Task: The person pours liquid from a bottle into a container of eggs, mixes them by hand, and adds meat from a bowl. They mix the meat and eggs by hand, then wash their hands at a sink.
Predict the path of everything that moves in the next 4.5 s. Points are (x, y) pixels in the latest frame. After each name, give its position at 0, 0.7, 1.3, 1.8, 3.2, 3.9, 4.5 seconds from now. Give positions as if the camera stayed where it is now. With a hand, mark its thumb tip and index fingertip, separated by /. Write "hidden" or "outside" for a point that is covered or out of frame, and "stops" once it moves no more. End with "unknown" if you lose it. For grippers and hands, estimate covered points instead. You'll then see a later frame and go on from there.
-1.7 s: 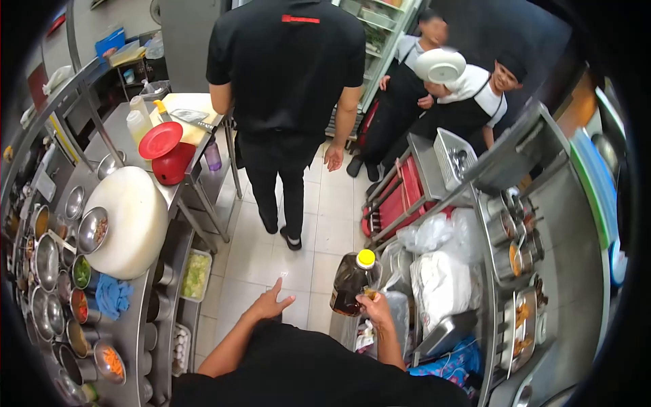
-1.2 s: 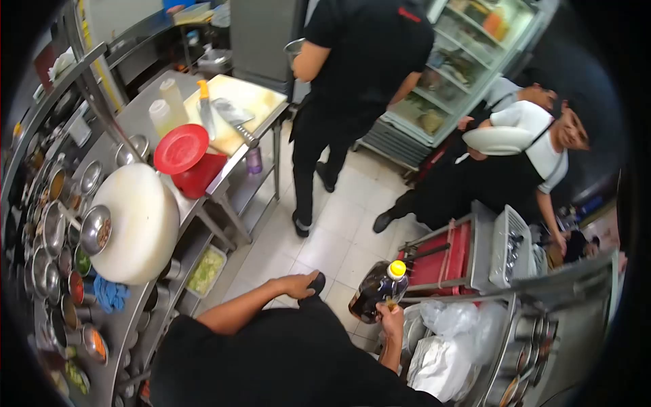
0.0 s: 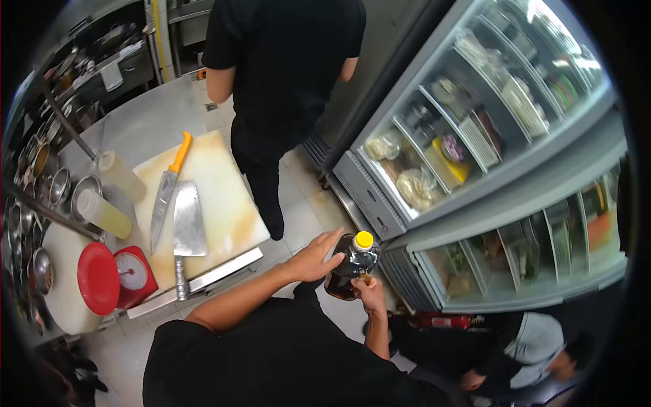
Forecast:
large clear bottle of dark liquid: (351, 269) (356, 164) (300, 76) (269, 23) outside outside outside
yellow bottle cap: (363, 240) (341, 149) (292, 60) (263, 9) outside outside outside
left hand: (340, 258)/(339, 231) (333, 135)/(341, 142) (276, 55)/(290, 63) (265, 9)/(260, 8) outside outside outside
right hand: (353, 281)/(355, 281) (364, 175)/(364, 177) (310, 79)/(310, 79) (278, 30)/(278, 31) outside outside outside

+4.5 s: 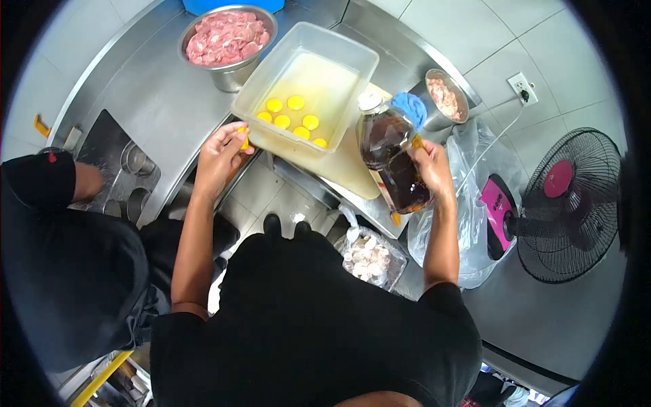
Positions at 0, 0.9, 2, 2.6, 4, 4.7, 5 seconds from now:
large clear bottle of dark liquid: (394, 158) (391, 151) (389, 156) (391, 156) (390, 156) (397, 128) (399, 124)
yellow bottle cap: (243, 138) (240, 194) (239, 188) (237, 190) (237, 192) (236, 164) (257, 128)
left hand: (241, 132)/(245, 124) (238, 189)/(242, 182) (243, 196)/(240, 180) (243, 196)/(241, 184) (239, 194)/(237, 189) (235, 165)/(236, 156) (251, 126)/(257, 118)
right hand: (411, 149)/(411, 156) (393, 126)/(406, 145) (388, 129)/(403, 146) (388, 132)/(401, 145) (387, 130)/(404, 146) (427, 105)/(425, 129) (439, 112)/(426, 134)

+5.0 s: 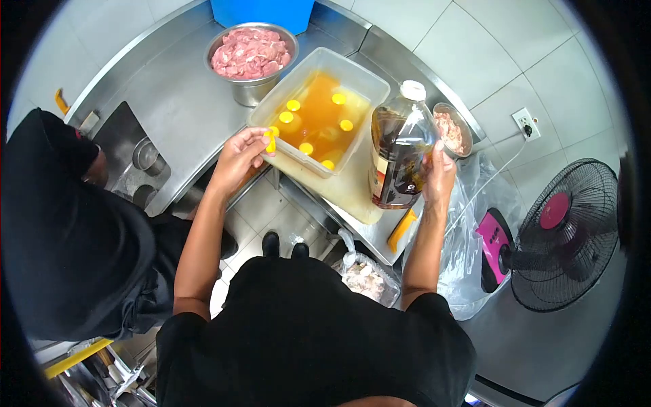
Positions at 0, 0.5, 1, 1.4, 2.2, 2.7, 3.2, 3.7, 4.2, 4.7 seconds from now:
large clear bottle of dark liquid: (402, 151) (394, 162) (381, 174) (380, 175) (389, 154) (395, 166) (395, 181) (392, 187) (392, 190) (388, 186)
yellow bottle cap: (270, 141) (393, 103) (419, 111) (417, 113) (404, 98) (385, 107) (373, 118) (358, 127) (332, 92) (289, 101)
left hand: (265, 138)/(271, 132) (392, 110)/(394, 101) (423, 124)/(406, 108) (419, 127)/(421, 117) (404, 105)/(414, 98) (397, 110)/(374, 101) (373, 126)/(363, 125) (372, 123)/(356, 128) (344, 92)/(336, 94) (295, 105)/(292, 100)
right hand: (440, 142)/(427, 162) (425, 166)/(413, 181) (414, 169)/(405, 184) (416, 166)/(406, 184) (412, 154)/(405, 172) (422, 151)/(418, 173) (410, 161)/(415, 182) (402, 163)/(411, 184) (396, 168)/(410, 186) (388, 162)/(400, 178)

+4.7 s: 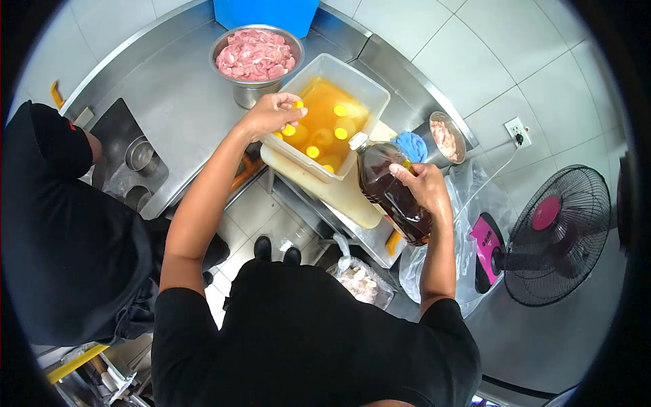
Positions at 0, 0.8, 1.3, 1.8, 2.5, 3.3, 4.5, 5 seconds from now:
large clear bottle of dark liquid: (394, 191) (399, 191) (401, 192) (400, 187) (398, 188) (405, 185) (391, 302) (331, 398)
yellow bottle cap: (298, 106) (308, 117) (334, 119) (356, 106) (317, 120) (402, 113) (434, 253) (388, 389)
left hand: (305, 110)/(300, 104) (311, 123)/(307, 115) (335, 125)/(331, 119) (362, 107)/(354, 106) (324, 117)/(319, 116) (412, 120)/(387, 110) (441, 261)/(435, 242) (392, 402)/(391, 383)
right hand: (395, 168)/(404, 184) (396, 166)/(406, 176) (400, 166)/(411, 183) (410, 168)/(414, 184) (397, 163)/(410, 178) (421, 169)/(421, 187) (403, 300)/(384, 307) (339, 402)/(324, 397)

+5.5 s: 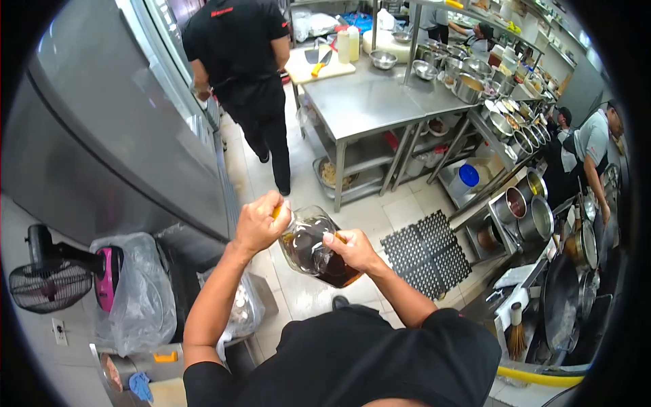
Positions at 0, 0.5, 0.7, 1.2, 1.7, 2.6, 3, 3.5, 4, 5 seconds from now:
large clear bottle of dark liquid: (317, 247) (316, 175) (296, 146) (268, 97) (250, 66) (248, 57) (255, 68) (256, 63) (254, 62) (266, 40)
yellow bottle cap: (277, 213) (292, 148) (279, 129) (257, 83) (239, 61) (247, 50) (251, 60) (253, 55) (249, 54) (277, 29)
left hand: (287, 205)/(278, 208) (274, 151)/(275, 158) (263, 188)/(261, 189) (237, 138)/(233, 140) (231, 112)/(227, 115) (229, 86)/(230, 90) (225, 101)/(226, 101) (249, 83)/(252, 83) (236, 91)/(237, 92) (257, 53)/(257, 55)
right hand: (325, 237)/(335, 254) (323, 161)/(327, 177) (303, 137)/(307, 149) (272, 89)/(275, 96) (250, 62)/(255, 70) (248, 54)/(251, 59) (254, 65)/(257, 71) (255, 60)/(259, 67) (253, 58)/(258, 66) (271, 37)/(267, 41)

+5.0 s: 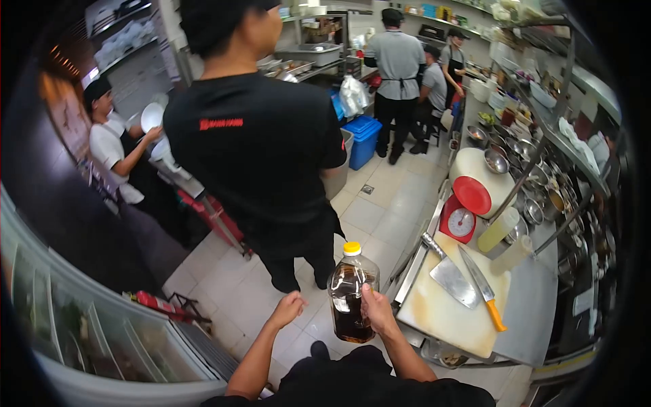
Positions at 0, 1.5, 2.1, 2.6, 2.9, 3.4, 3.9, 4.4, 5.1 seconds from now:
large clear bottle of dark liquid: (353, 296) (378, 209) (391, 178) (418, 147) (424, 147) (430, 120) (420, 104) (407, 81) (403, 69)
yellow bottle cap: (352, 248) (390, 177) (398, 148) (425, 121) (430, 126) (434, 107) (415, 93) (401, 73) (399, 62)
left hand: (302, 302)/(304, 306) (359, 189)/(363, 185) (353, 178)/(354, 179) (384, 199)/(384, 204) (393, 185)/(394, 193) (393, 148)/(393, 149) (366, 134)/(365, 139) (376, 124)/(375, 128) (386, 87)/(385, 92)
right hand: (366, 286)/(364, 303) (387, 201)/(381, 213) (395, 168)/(391, 176) (429, 140)/(419, 148) (434, 140)/(427, 148) (435, 115)/(431, 122) (418, 100)/(419, 106) (412, 77)/(412, 81) (403, 66)/(404, 70)

